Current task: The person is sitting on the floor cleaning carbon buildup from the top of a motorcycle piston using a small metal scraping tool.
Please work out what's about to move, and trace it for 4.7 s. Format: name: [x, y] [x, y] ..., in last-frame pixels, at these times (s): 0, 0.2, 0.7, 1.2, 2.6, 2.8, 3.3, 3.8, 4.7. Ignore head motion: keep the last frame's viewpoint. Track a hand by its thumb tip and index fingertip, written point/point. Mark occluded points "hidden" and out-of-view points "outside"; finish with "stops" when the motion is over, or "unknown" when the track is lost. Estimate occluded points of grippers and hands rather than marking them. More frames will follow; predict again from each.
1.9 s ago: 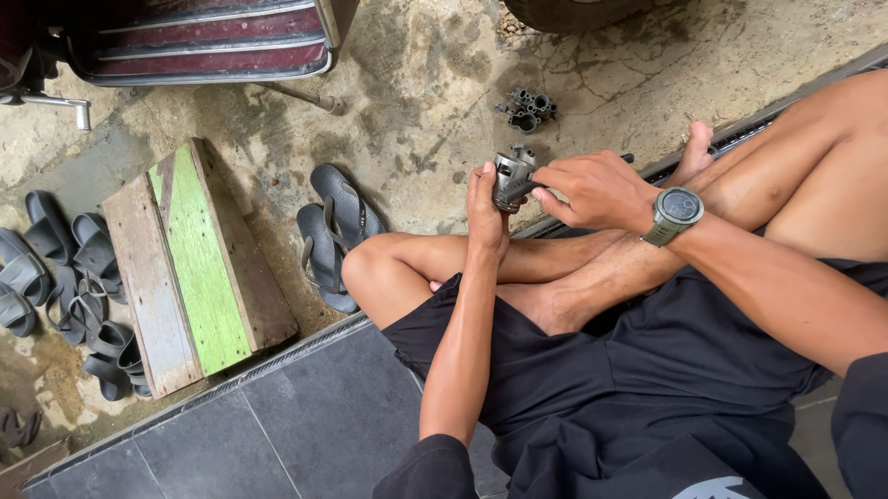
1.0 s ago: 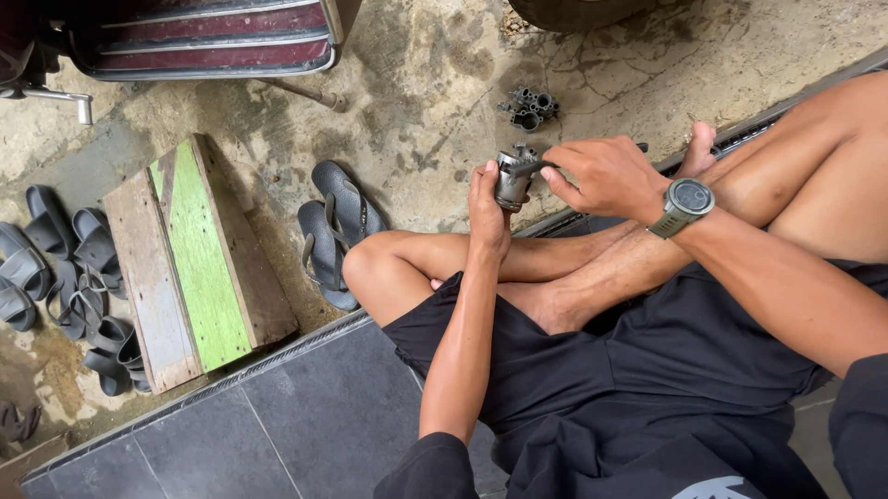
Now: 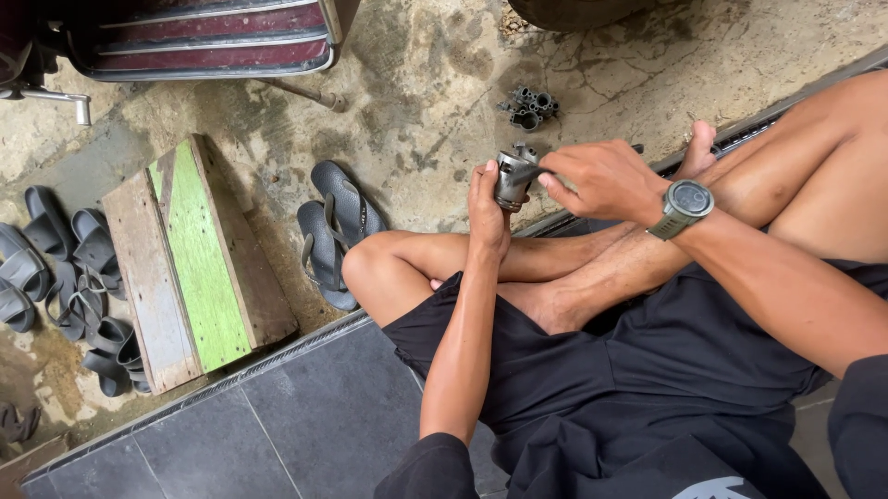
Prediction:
small black-handled cleaning brush: [538, 171] [534, 183] [536, 174] [554, 133] [546, 163] [542, 172] stops
right hand: [544, 175]/[550, 171] [540, 195]/[547, 185] [542, 179]/[547, 176] [562, 139]/[569, 134] [549, 167]/[558, 169] [544, 177]/[552, 178] [544, 183]/[549, 180] [544, 175]/[549, 180] [541, 169]/[543, 170]

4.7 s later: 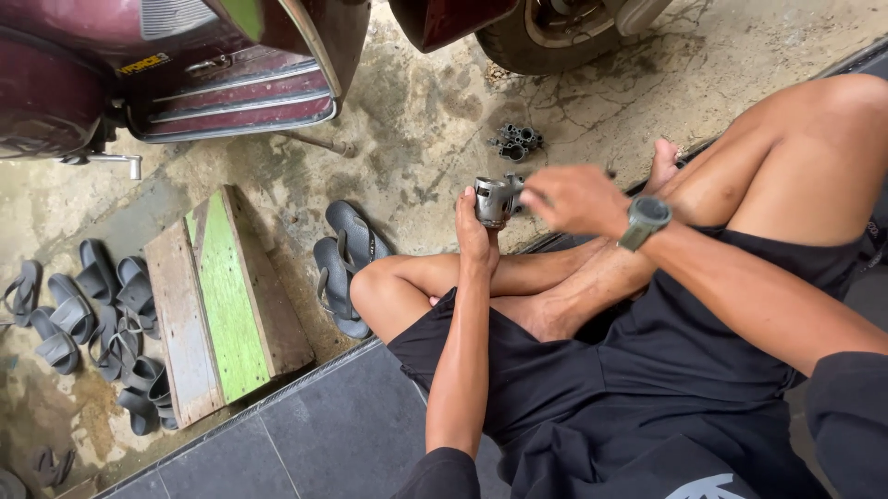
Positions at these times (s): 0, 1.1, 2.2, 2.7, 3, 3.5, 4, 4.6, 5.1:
silver metal piston: [493, 201] [503, 189] [508, 176] [521, 173] [521, 168] [515, 166] [516, 167] [505, 175] [503, 177]
small black-handled cleaning brush: [526, 194] [570, 151] [564, 145] [542, 147] [549, 143] [551, 124] [560, 132] [556, 143] [573, 118]
left hand: [465, 185]/[479, 199] [504, 186]/[494, 173] [547, 199]/[500, 148] [540, 197]/[502, 145] [519, 185]/[503, 137] [500, 180]/[500, 136] [495, 174]/[504, 133] [476, 178]/[494, 135] [473, 177]/[498, 135]
right hand: [528, 193]/[530, 194] [559, 159]/[558, 146] [562, 149]/[555, 147] [546, 149]/[538, 145] [554, 145]/[541, 141] [562, 121]/[561, 124] [564, 140]/[551, 151] [558, 164]/[538, 172] [573, 137]/[553, 140]

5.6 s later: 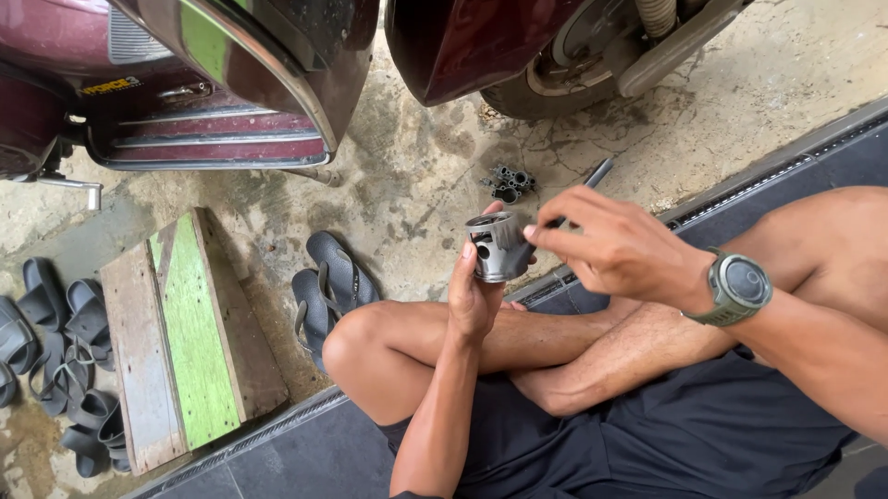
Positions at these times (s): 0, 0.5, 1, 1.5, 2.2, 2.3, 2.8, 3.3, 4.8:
small black-handled cleaning brush: [558, 219] [569, 208] [571, 200] [560, 213] [561, 210] [570, 201] [561, 217] [563, 219] [572, 204]
left hand: [465, 246]/[494, 201] [469, 245]/[494, 200] [468, 247]/[491, 199] [469, 245]/[492, 199] [468, 247]/[491, 200] [469, 246]/[491, 201] [469, 245]/[480, 198] [468, 245]/[473, 198] [472, 245]/[471, 195]
right hand: [561, 237]/[541, 244] [565, 229]/[553, 232] [563, 220]/[552, 222] [557, 234]/[546, 235] [557, 229]/[545, 232] [564, 221]/[552, 222] [556, 236]/[548, 241] [561, 236]/[555, 241] [567, 220]/[560, 224]

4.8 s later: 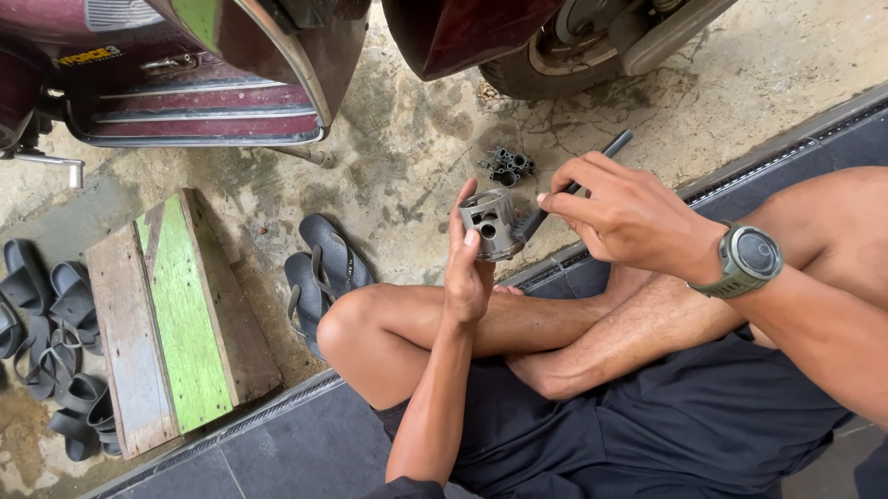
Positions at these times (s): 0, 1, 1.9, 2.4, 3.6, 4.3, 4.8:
silver metal piston: [491, 226] [490, 222] [486, 217] [484, 210] [487, 223] stops
small black-handled cleaning brush: [572, 187] [572, 187] [569, 188] [555, 199] [568, 189] [555, 215] [568, 193]
left hand: [469, 230]/[468, 178] [475, 229]/[467, 183] [459, 228]/[456, 176] [466, 223]/[458, 175] [453, 219]/[461, 181] stops
right hand: [566, 204]/[559, 208] [560, 210]/[558, 211] [559, 209]/[551, 211] [537, 218]/[533, 222] [555, 211]/[549, 211] [543, 237]/[538, 239] [553, 217]/[549, 216]

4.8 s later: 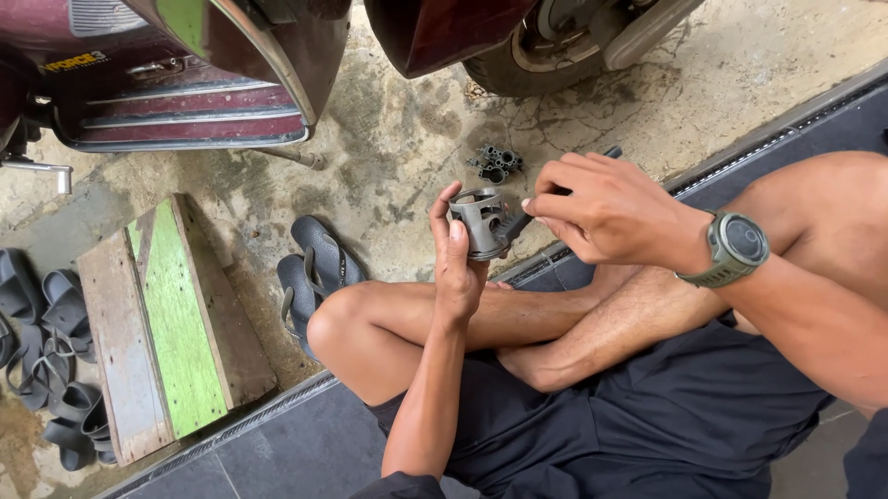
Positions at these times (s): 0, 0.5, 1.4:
small black-handled cleaning brush: [556, 191] [550, 210] [557, 199]
left hand: [449, 222]/[450, 179] [463, 222]/[461, 184] [475, 231]/[475, 190]
right hand: [542, 215]/[538, 215] [532, 234]/[531, 234] [543, 215]/[545, 217]

